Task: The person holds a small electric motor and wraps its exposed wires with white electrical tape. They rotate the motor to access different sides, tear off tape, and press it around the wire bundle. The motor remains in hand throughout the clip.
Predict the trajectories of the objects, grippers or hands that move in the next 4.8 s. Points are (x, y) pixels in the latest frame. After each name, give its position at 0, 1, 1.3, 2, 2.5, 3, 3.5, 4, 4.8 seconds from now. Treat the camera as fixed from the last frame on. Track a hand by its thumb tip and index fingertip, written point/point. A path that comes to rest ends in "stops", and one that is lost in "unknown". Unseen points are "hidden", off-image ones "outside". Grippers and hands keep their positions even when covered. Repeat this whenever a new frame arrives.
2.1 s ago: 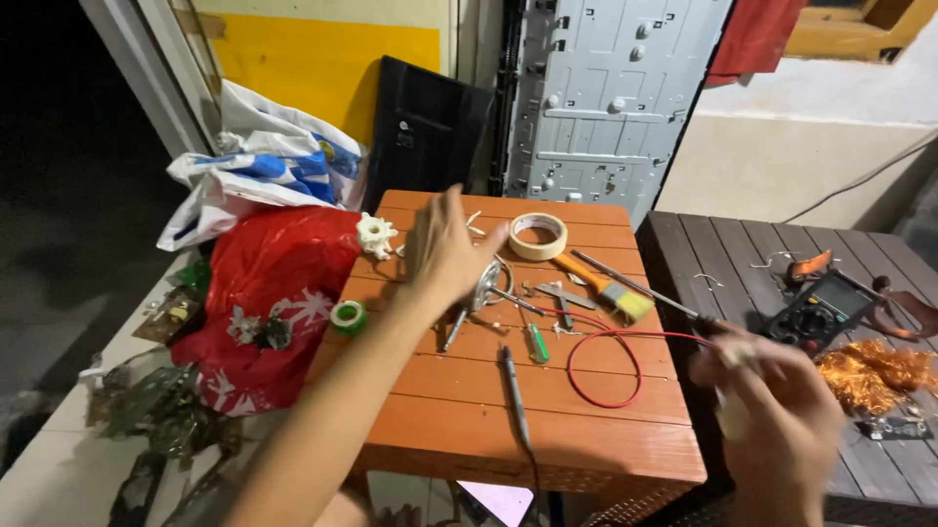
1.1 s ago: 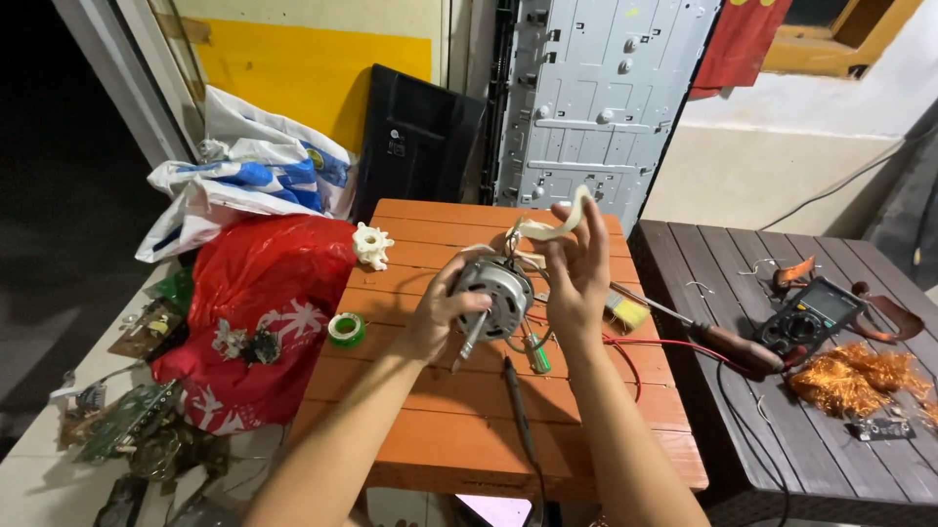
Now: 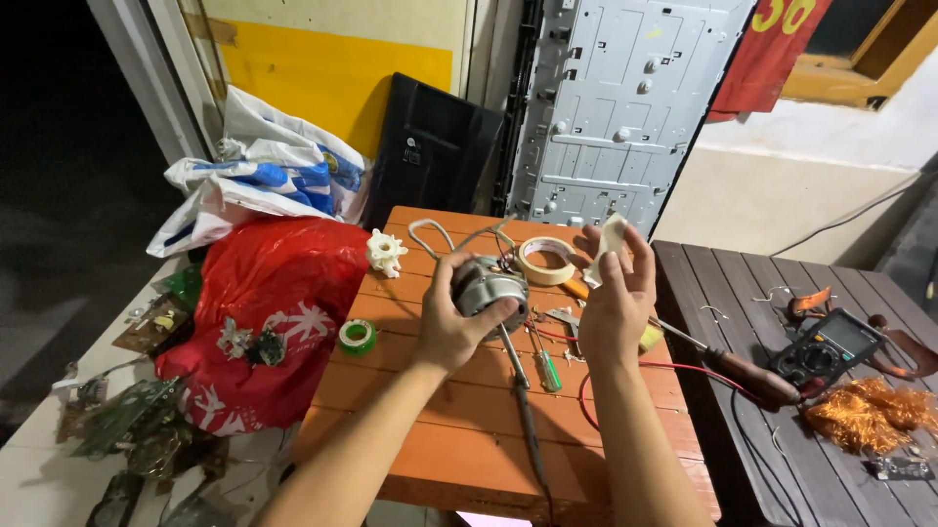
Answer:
small silver electric motor with wires: (491, 293) (499, 304) (500, 313) (505, 318) (497, 313) (502, 320) (494, 318) (471, 281) (476, 237)
strip of white tape: (608, 244) (576, 212) (603, 199) (570, 218) (579, 226) (589, 219) (573, 222) (658, 247) (604, 220)
left hand: (527, 306)/(487, 258) (473, 273)/(493, 277) (475, 286)/(500, 282) (484, 285)/(515, 276) (465, 276)/(511, 267) (466, 278)/(524, 267) (460, 273)/(518, 271) (483, 259)/(473, 236) (505, 237)/(474, 203)
right hand: (609, 253)/(626, 223) (560, 235)/(598, 193) (585, 236)/(646, 180) (545, 311)/(603, 199) (538, 292)/(606, 206) (544, 283)/(602, 206) (536, 289)/(585, 211) (684, 233)/(669, 237) (606, 208)/(614, 201)

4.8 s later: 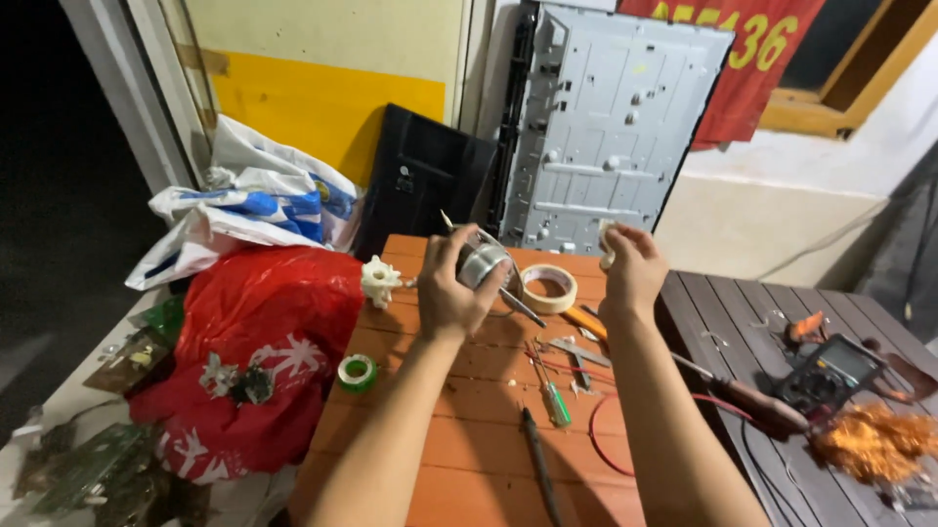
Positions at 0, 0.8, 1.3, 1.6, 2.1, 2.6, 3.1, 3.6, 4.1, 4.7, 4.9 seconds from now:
small silver electric motor with wires: (482, 263) (521, 294) (537, 308) (542, 319) (549, 317) (512, 284) (511, 280) (545, 279) (570, 334) (565, 329) (557, 328)
strip of white tape: (607, 244) (564, 253) (563, 249) (581, 242) (605, 234) (566, 233) (554, 229) (586, 219) (593, 272) (588, 270) (582, 269)
left hand: (511, 263)/(479, 229) (548, 313)/(509, 257) (566, 320)/(548, 258) (562, 320)/(561, 266) (572, 317)/(581, 272) (548, 288)/(505, 234) (540, 284)/(496, 234) (556, 315)/(526, 230) (545, 305)/(569, 288) (548, 294)/(552, 297) (537, 292)/(544, 297)
right hand: (609, 232)/(616, 225) (549, 265)/(559, 236) (546, 264)/(561, 232) (549, 263)/(585, 219) (589, 246)/(613, 217) (538, 267)/(577, 213) (498, 299)/(561, 208) (536, 314)/(602, 196) (579, 376)/(607, 248) (572, 373)/(619, 246) (560, 368)/(607, 252)

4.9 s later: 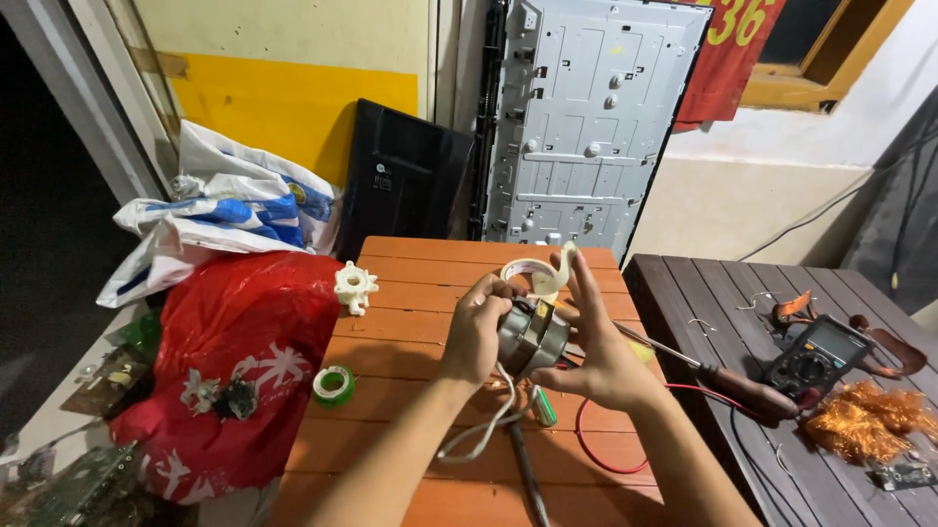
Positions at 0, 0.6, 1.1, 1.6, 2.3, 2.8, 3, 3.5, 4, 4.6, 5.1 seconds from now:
small silver electric motor with wires: (532, 335) (531, 332) (543, 342) (546, 347) (546, 348) (542, 354) (543, 357) (546, 343) (542, 337) stops
strip of white tape: (555, 272) (555, 272) (597, 279) (572, 304) (540, 320) (537, 317) (536, 316) (534, 314) (553, 297) (552, 293) (544, 295)
left hand: (510, 298)/(518, 303) (513, 290)/(522, 304) (524, 295)/(539, 298) (537, 294)/(550, 298) (535, 288)/(547, 298) (537, 287)/(546, 298) (527, 281)/(534, 286) (557, 332)/(554, 293) (527, 316)/(542, 290) stops
right hand: (537, 378)/(580, 253) (528, 371)/(578, 250) (603, 287)/(602, 272) (579, 320)/(550, 233) (549, 320)/(542, 311) (542, 318)/(528, 284) (544, 318)/(524, 284) (563, 324)/(542, 274) (560, 305)/(552, 287) (559, 298)/(550, 279) (551, 294)/(547, 277)

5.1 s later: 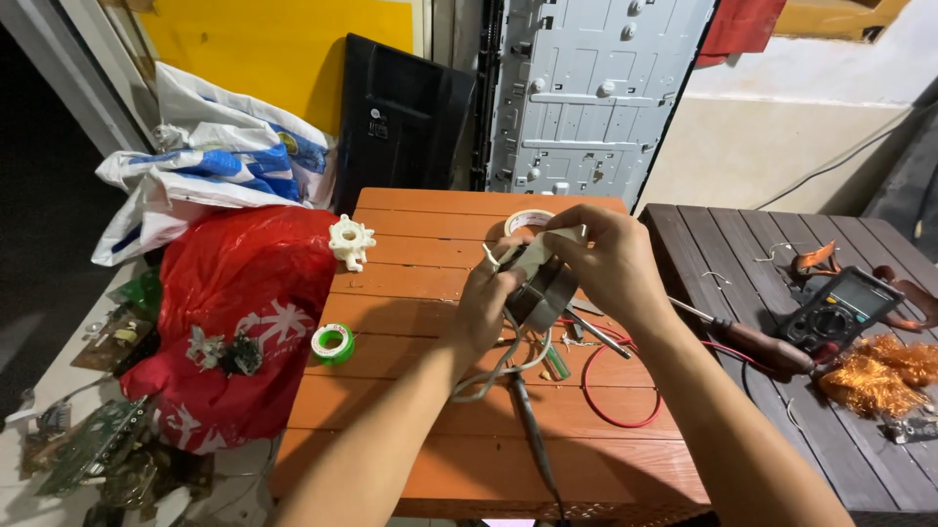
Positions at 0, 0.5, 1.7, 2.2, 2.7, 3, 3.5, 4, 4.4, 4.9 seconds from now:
small silver electric motor with wires: (538, 290) (534, 293) (515, 295) (521, 299) (510, 302) (508, 305) (538, 303) (536, 294) (538, 295) (548, 292)
strip of white tape: (545, 246) (542, 252) (517, 255) (530, 267) (519, 268) (517, 270) (536, 272) (530, 260) (533, 262) (537, 265)
left hand: (524, 273)/(537, 238) (531, 275)/(541, 240) (514, 257)/(501, 242) (529, 262)/(527, 252) (515, 253)/(528, 254) (515, 263)/(544, 247) (539, 257)/(550, 264) (547, 261)/(545, 259) (536, 272)/(549, 251) (569, 292)/(539, 253)
right hand: (553, 244)/(549, 226) (545, 250)/(547, 235) (533, 249)/(538, 245) (542, 266)/(544, 261) (537, 283)/(540, 276) (536, 286)/(534, 280) (572, 239)/(570, 222) (541, 261)/(534, 244) (543, 259)/(542, 238) (545, 248)/(537, 241)

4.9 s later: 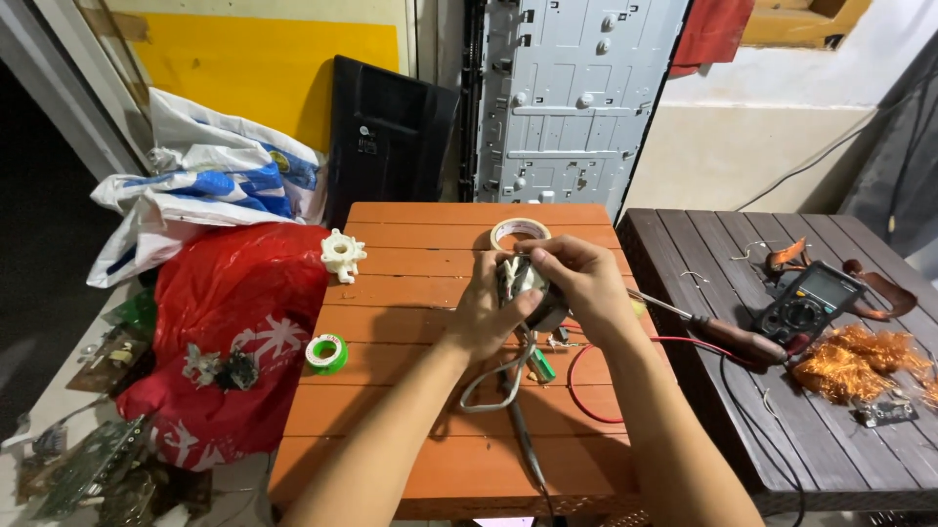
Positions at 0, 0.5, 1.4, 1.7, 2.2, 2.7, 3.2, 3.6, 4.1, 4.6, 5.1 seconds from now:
small silver electric motor with wires: (533, 294) (529, 288) (491, 276) (479, 252) (462, 257) (453, 250) (463, 261) (469, 272) (514, 254) (472, 251) (463, 251)
strip of white tape: (522, 269) (528, 264) (476, 239) (460, 231) (443, 232) (438, 225) (451, 232) (462, 239) hidden hidden hidden
left hand: (552, 293)/(525, 259) (548, 304)/(517, 263) (487, 251)/(481, 263) (471, 231)/(470, 213) (449, 223)/(458, 219) (413, 217)/(435, 223) (428, 217)/(448, 231) (441, 223)/(460, 240) (493, 259)/(483, 231) (482, 233)/(459, 221) (444, 213)/(441, 223)
right hand: (528, 253)/(521, 247) (543, 262)/(529, 229) (515, 269)/(524, 298) (532, 264)/(531, 260) (524, 268)/(522, 291) (553, 238)/(515, 231) (471, 300)/(479, 277) (492, 280)/(493, 260) (542, 247)/(550, 233) (575, 251)/(574, 244) (571, 276)/(571, 267)

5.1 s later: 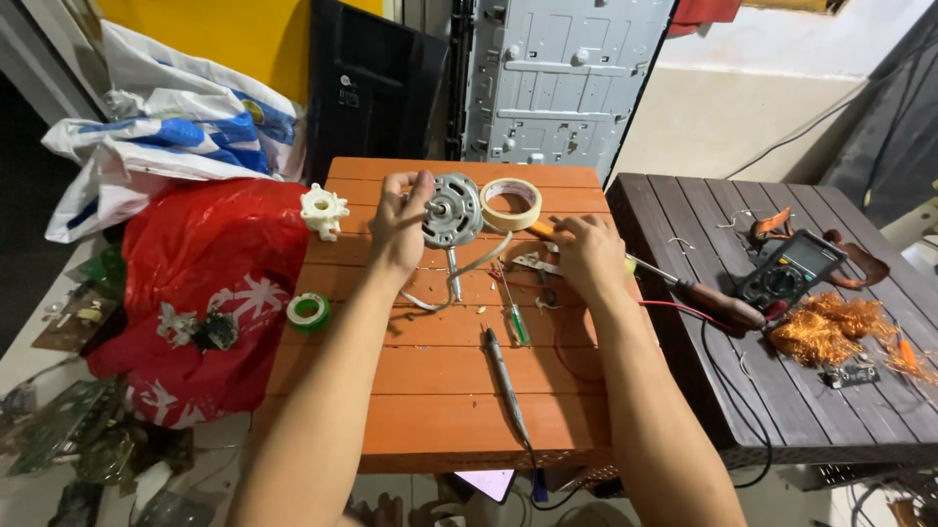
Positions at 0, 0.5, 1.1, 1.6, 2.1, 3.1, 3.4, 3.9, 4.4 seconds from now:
small silver electric motor with wires: (447, 209) (468, 208) (469, 229) (450, 207) (433, 205) (462, 226) (472, 227) (494, 239) (500, 251)
strip of white tape: hidden hidden hidden hidden hidden hidden (487, 189) (507, 204) (503, 211)
left hand: (427, 167)/(425, 179) (434, 169)/(455, 176) (435, 178)/(446, 208) (408, 173)/(432, 205) (407, 174)/(444, 182) (425, 165)/(440, 192) (473, 203)/(470, 178) (524, 259)/(512, 200) (515, 257)/(521, 210)
right hand: (558, 239)/(558, 230) (512, 208)/(497, 187) (499, 243)/(499, 200) (468, 249)/(502, 181) (522, 213)/(505, 196) (519, 210)/(490, 194) (517, 213)/(494, 196) (532, 208)/(505, 195) (524, 214)/(508, 202)

